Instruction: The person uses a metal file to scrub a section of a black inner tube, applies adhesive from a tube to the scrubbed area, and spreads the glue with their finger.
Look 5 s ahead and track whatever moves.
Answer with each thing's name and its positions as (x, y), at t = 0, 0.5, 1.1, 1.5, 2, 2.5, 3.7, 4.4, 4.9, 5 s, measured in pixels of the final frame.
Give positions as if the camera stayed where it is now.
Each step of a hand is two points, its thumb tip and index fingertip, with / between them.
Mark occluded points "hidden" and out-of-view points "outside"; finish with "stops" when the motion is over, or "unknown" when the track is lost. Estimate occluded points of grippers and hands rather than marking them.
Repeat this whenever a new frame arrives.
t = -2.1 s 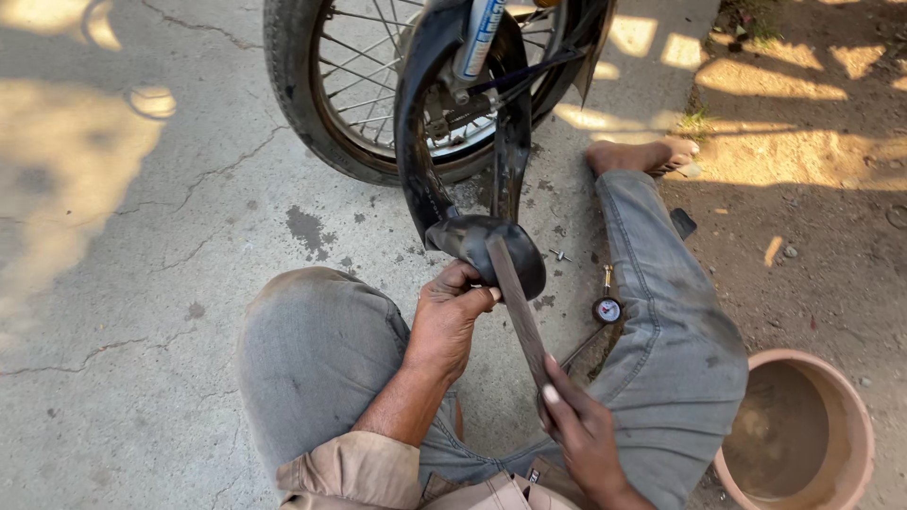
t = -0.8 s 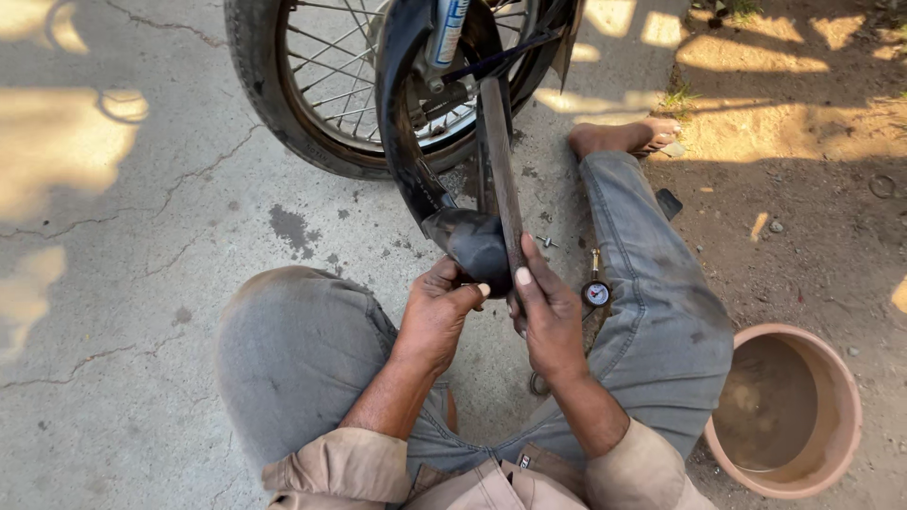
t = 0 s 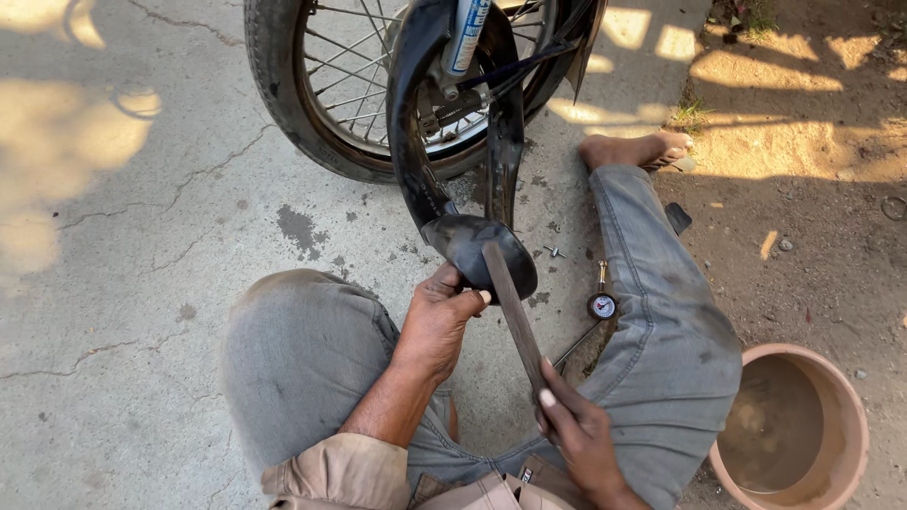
metal file: (519, 323) (520, 327) (506, 284) (531, 323) (524, 308) (531, 293) (514, 313) (490, 186) (492, 209) (515, 177)
right hand: (542, 393)/(540, 354) (547, 393)/(545, 354) (526, 369)/(527, 328) (564, 396)/(560, 355) (555, 386)/(550, 346) (562, 372)/(560, 331) (537, 387)/(535, 346) (514, 293)/(516, 256) (518, 308)/(518, 273) (530, 296)/(533, 258)

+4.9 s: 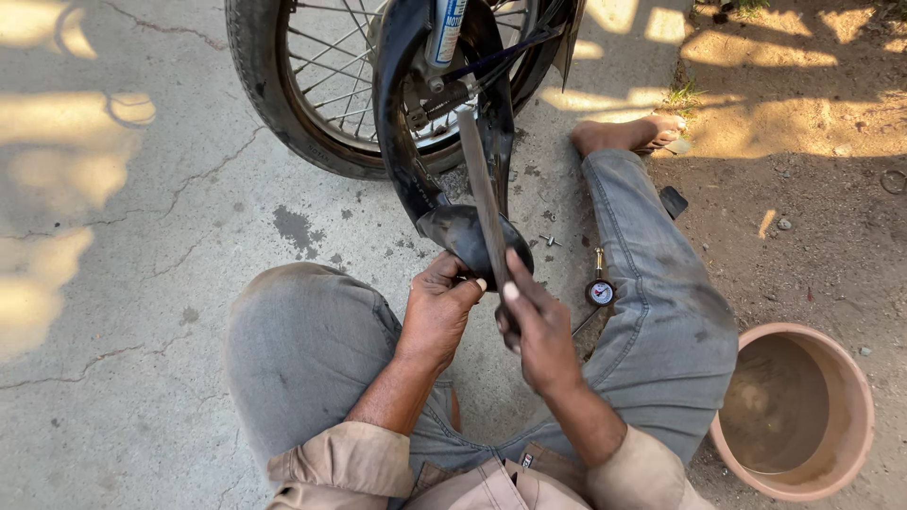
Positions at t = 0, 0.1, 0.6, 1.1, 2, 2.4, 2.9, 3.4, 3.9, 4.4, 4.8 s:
metal file: (483, 195) (504, 162) (493, 157) (503, 185) (556, 237) (516, 262) (475, 210) (476, 237) (482, 263) (491, 283) (510, 298)
black inner tube: (465, 237) (473, 239) (468, 238) (473, 238) (479, 233) (466, 225) (461, 225) (455, 220) stops
left hand: (484, 283)/(488, 272) (480, 282)/(486, 271) (476, 282)/(483, 260) (493, 283)/(501, 260) (474, 264)/(478, 246) (473, 260)/(468, 252) (480, 269)/(475, 262) (472, 264)/(465, 252) (467, 266)/(463, 248) stops
right hand: (513, 295)/(512, 259) (525, 281)/(527, 243) (512, 272)/(515, 234) (524, 279)/(525, 244) (561, 310)/(566, 275) (547, 332)/(542, 297) (508, 306)/(506, 269) (512, 321)/(508, 284) (515, 340)/(512, 302) (521, 358)/(518, 321) (541, 359)/(535, 321)

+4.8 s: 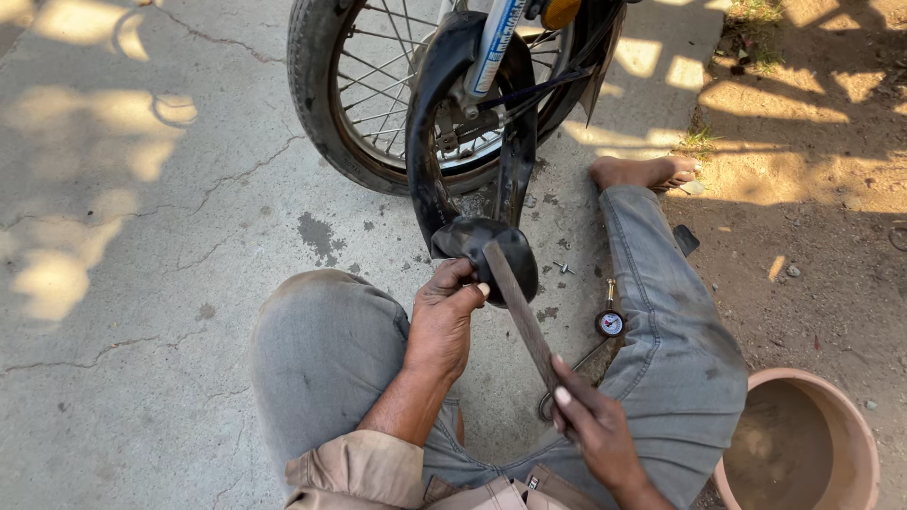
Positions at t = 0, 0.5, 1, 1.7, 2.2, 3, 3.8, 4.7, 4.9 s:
metal file: (526, 322) (530, 305) (525, 284) (520, 312) (531, 325) (536, 190) (637, 203) (591, 229) (552, 277)
black inner tube: (476, 246) (481, 252) (483, 251) (480, 253) (489, 257) (503, 259) (484, 254) (505, 239) (506, 243)
left hand: (485, 292)/(487, 268) (482, 294)/(484, 269) (484, 296)/(489, 277) (491, 303)/(502, 281) (495, 307)/(504, 281) (497, 306)/(508, 274) (479, 295)/(482, 268) (507, 285)/(506, 254) (511, 290)/(508, 257)
right hand: (555, 384)/(549, 346) (568, 377)/(562, 340) (562, 361)/(556, 326) (550, 386)/(547, 348) (562, 398)/(558, 360) (566, 291)/(568, 256) (627, 228)/(617, 232) (616, 296)/(593, 288) (595, 344)/(576, 321)

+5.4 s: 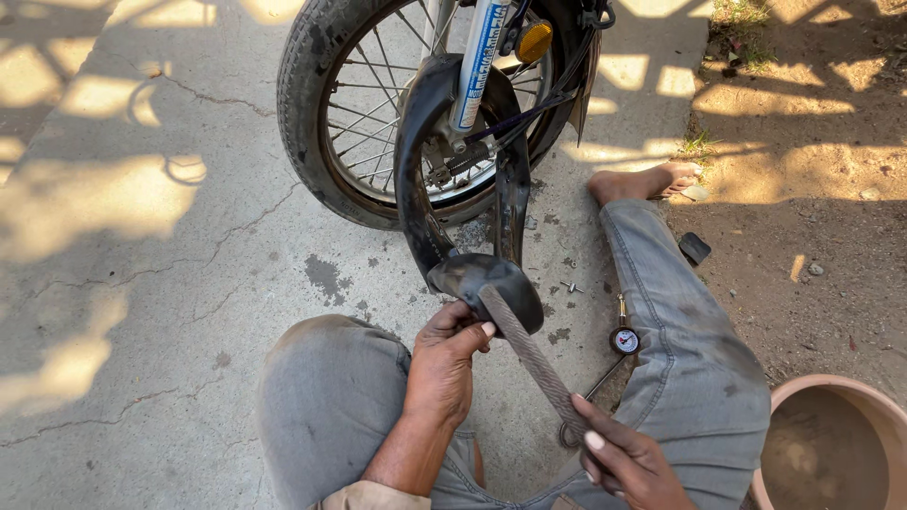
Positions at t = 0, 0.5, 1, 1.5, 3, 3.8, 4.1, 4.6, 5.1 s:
metal file: (530, 354) (535, 358) (530, 351) (527, 337) (518, 253) (514, 335) (493, 260) (523, 368) (524, 333)
right hand: (592, 435)/(573, 394) (587, 435)/(571, 392) (569, 422)/(560, 380) (575, 416)/(565, 374) (552, 357)/(550, 317) (545, 421)/(540, 380) (530, 350)/(527, 309) (574, 451)/(560, 405) (573, 418)/(559, 374)

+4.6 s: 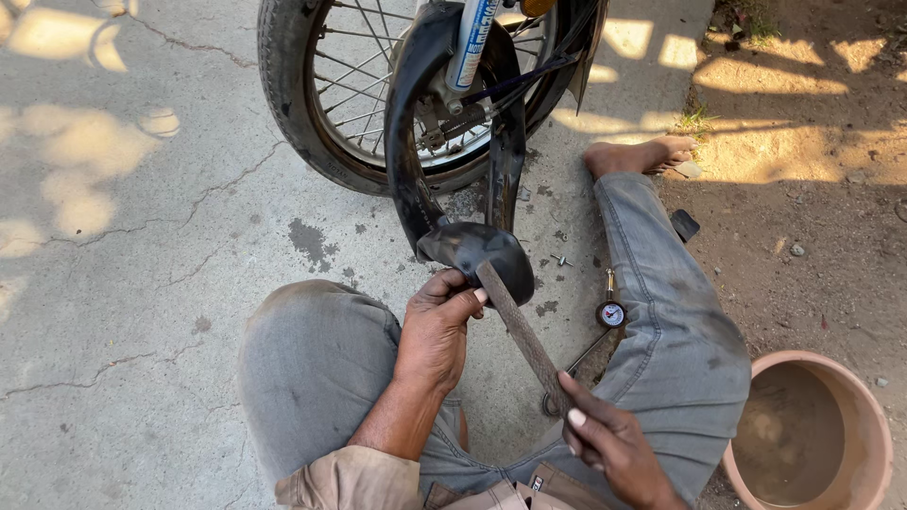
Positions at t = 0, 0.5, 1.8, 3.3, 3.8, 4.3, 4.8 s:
metal file: (523, 336) (525, 301) (491, 256) (523, 339) (525, 332) (531, 336) (517, 305)
right hand: (573, 414)/(559, 371) (573, 382)/(559, 340) (528, 348)/(526, 306) (556, 396)/(547, 359) (560, 398)/(548, 357) (567, 391)/(556, 351) (559, 377)/(549, 338)

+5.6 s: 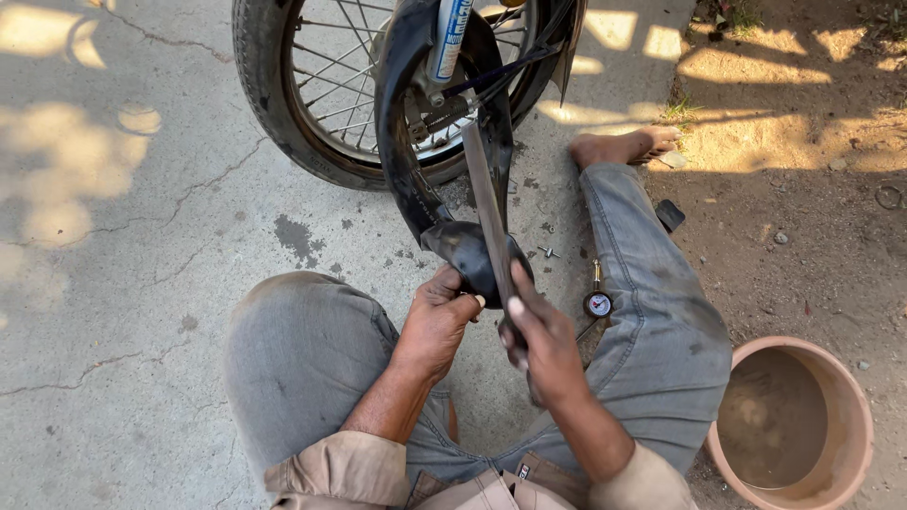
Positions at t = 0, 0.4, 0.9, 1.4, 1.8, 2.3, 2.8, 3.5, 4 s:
metal file: (490, 215) (522, 319) (522, 311) (548, 209) (526, 195) (519, 335) (598, 158) (642, 241) (614, 240)
black inner tube: (469, 254) (475, 252) (466, 250) (476, 268) (480, 266) (461, 242) (474, 251) (495, 262) (446, 270)
left hand: (479, 301)/(488, 287) (480, 301)/(490, 277) (479, 299)/(483, 281) (478, 300)/(479, 287) (486, 306)/(488, 284) (466, 293)/(470, 276) (475, 301)/(482, 269) (481, 303)/(486, 279) (442, 308)/(439, 281)
right hand: (516, 311)/(516, 275) (555, 390)/(548, 352) (560, 383)/(553, 343) (573, 296)/(574, 268) (589, 307)/(571, 307) (567, 407)/(557, 367) (646, 242)/(637, 218) (630, 282)/(630, 283) (670, 339)/(741, 344)

